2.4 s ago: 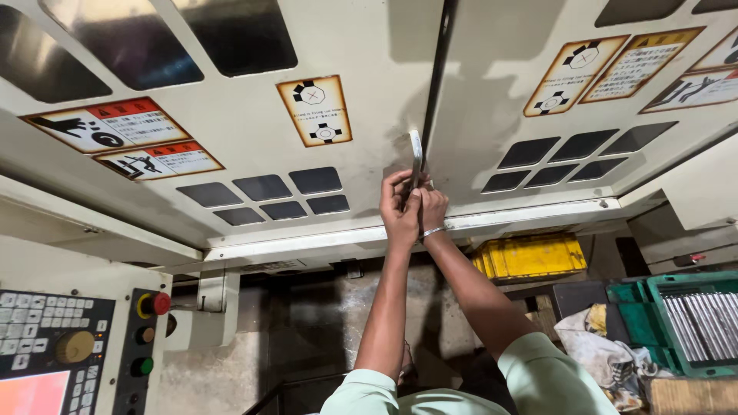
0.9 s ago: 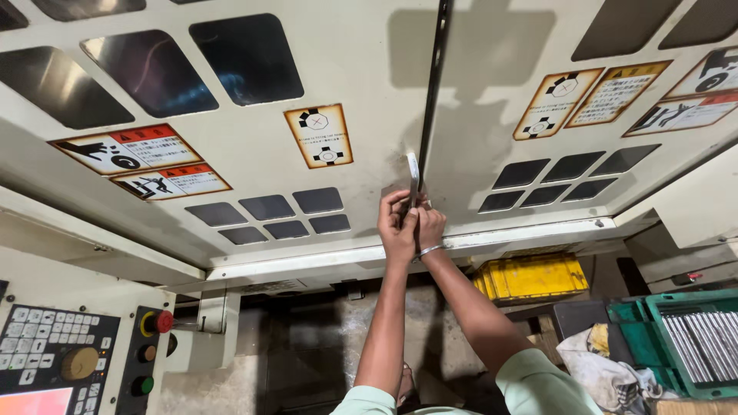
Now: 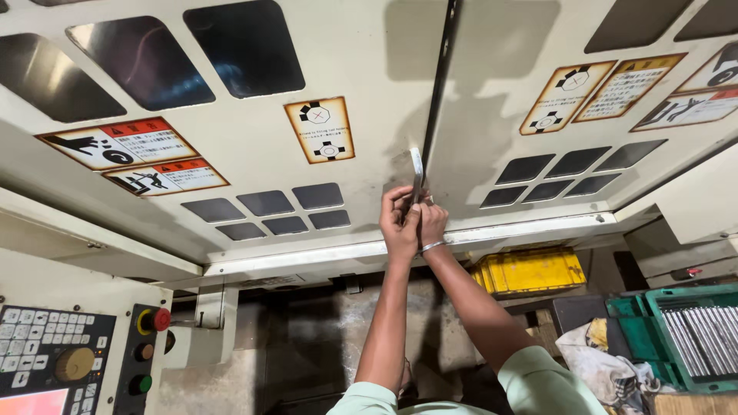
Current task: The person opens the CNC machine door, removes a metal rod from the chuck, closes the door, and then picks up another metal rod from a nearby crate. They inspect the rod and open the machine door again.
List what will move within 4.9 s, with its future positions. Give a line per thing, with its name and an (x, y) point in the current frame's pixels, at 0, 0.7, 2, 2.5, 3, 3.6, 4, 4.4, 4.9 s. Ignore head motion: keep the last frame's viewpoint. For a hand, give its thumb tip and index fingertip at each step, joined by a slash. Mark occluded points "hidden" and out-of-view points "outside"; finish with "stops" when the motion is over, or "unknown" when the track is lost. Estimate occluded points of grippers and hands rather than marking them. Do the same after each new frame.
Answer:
right hand: (410, 207)/(418, 213) (409, 207)/(418, 213) (408, 208)/(417, 216) (408, 208)/(416, 216) (409, 209)/(415, 216) (409, 209)/(416, 217) (411, 210)/(417, 218) (411, 212)/(416, 218) (409, 223)/(415, 208)

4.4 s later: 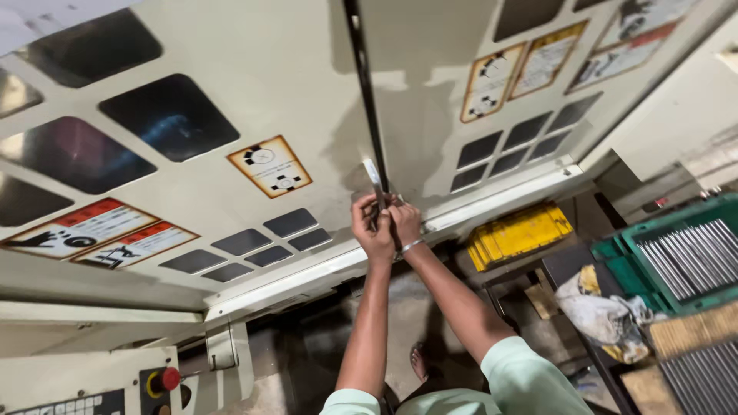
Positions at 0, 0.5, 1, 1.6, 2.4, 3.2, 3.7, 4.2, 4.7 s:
pair of dark steel rods: hidden hidden hidden hidden (651, 357) (730, 365) (715, 371) (714, 372) (693, 375)
left hand: (383, 210)/(375, 196) (390, 208)/(379, 192) (414, 223)/(404, 206) (652, 355)/(658, 332) (650, 369)/(664, 344) (663, 370)/(670, 352) (662, 374)/(669, 356) (664, 373)/(669, 358) (655, 357)/(661, 350)
right hand: (382, 211)/(389, 215) (381, 223)/(384, 207) (564, 383)/(568, 367) (655, 379)/(682, 379) (640, 366)/(659, 357) (721, 360)/(733, 358) (703, 363)/(715, 362) (706, 362)/(712, 362) (708, 376)/(698, 371)

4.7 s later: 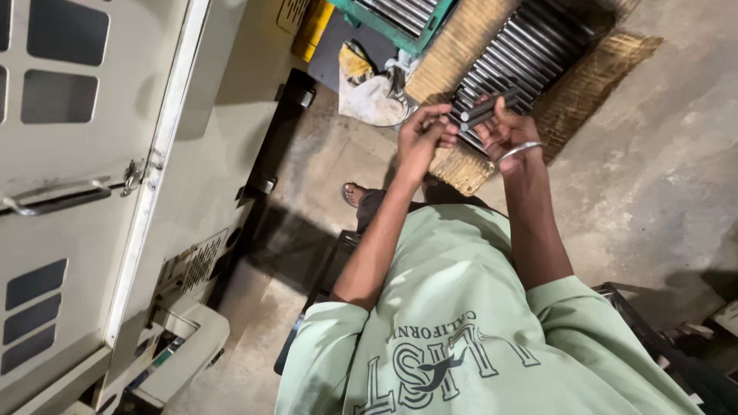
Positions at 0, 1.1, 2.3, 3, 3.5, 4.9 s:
pair of dark steel rods: (489, 108) (465, 115) (464, 119) (466, 117) (467, 120) (475, 121)
left hand: (443, 122)/(447, 108) (440, 136)/(441, 135) (429, 139)/(432, 143) (432, 143)/(421, 114) (437, 142)/(427, 111) (420, 153)/(426, 139)
right hand: (502, 98)/(493, 98) (477, 105)/(469, 103) (476, 111)/(467, 110) (480, 107)/(469, 108) (480, 109)/(469, 111) (489, 113)/(478, 111)

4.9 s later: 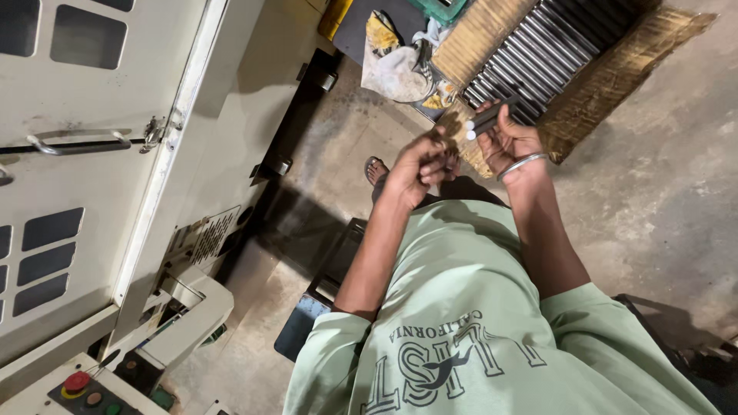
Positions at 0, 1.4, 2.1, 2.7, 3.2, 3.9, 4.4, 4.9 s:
pair of dark steel rods: (491, 116) (492, 121) (482, 130) (479, 132) (474, 134) (462, 142) (466, 141) (473, 133)
left hand: (436, 144)/(441, 131) (400, 143)/(393, 132) (452, 142)/(448, 123) (451, 149)/(445, 126) (453, 154)/(446, 136) (445, 155)/(442, 141) (441, 157)/(439, 139) (438, 166)/(443, 141)
right hand: (506, 108)/(495, 107) (508, 110)/(497, 110) (494, 122)/(483, 112) (490, 124)/(480, 115) (485, 126)/(472, 118) (475, 129)/(465, 132) (480, 129)/(466, 131) (483, 126)/(472, 120)

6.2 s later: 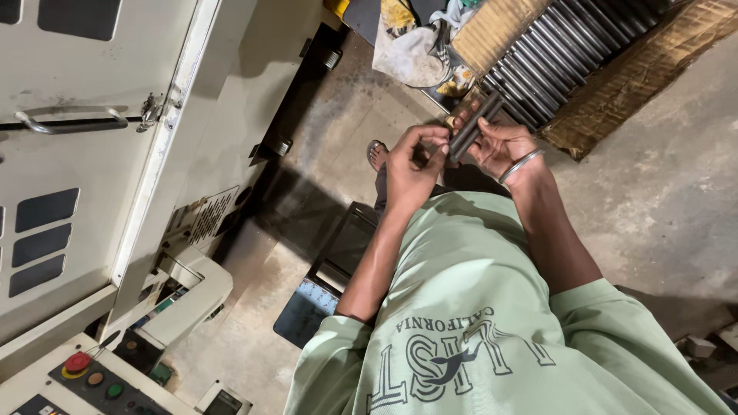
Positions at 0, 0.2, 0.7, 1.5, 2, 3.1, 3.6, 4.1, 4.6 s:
pair of dark steel rods: (475, 126) (477, 127) (477, 156) (484, 177) (484, 179) (483, 177) (482, 177) (477, 180) (451, 153)
left hand: (446, 149)/(442, 132) (438, 145)/(434, 132) (478, 164)/(478, 139) (485, 187)/(488, 161) (485, 187)/(488, 162) (485, 186)/(488, 159) (485, 185)/(487, 160) (477, 169)/(477, 142) (432, 186)/(407, 155)
right hand: (485, 119)/(475, 105) (484, 122)/(477, 106) (471, 168)/(467, 149) (480, 190)/(482, 170) (477, 190)/(481, 171) (478, 189)/(480, 164) (477, 191)/(477, 166) (473, 186)/(469, 162) (468, 131)/(457, 126)

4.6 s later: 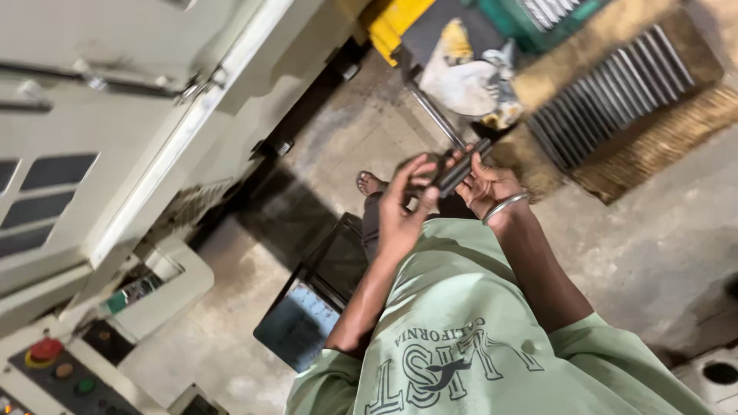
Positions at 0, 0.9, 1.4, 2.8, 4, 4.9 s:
pair of dark steel rods: (461, 168) (285, 170) (236, 169) (164, 218) (185, 210) (185, 209)
left hand: (442, 193)/(426, 159) (262, 186)/(257, 168) (224, 178)/(224, 162) (118, 224)/(124, 204) (153, 209)/(165, 190) (156, 208)/(165, 190)
right hand: (478, 154)/(468, 148) (315, 142)/(302, 144) (239, 170)/(228, 156) (230, 208)/(213, 197) stops

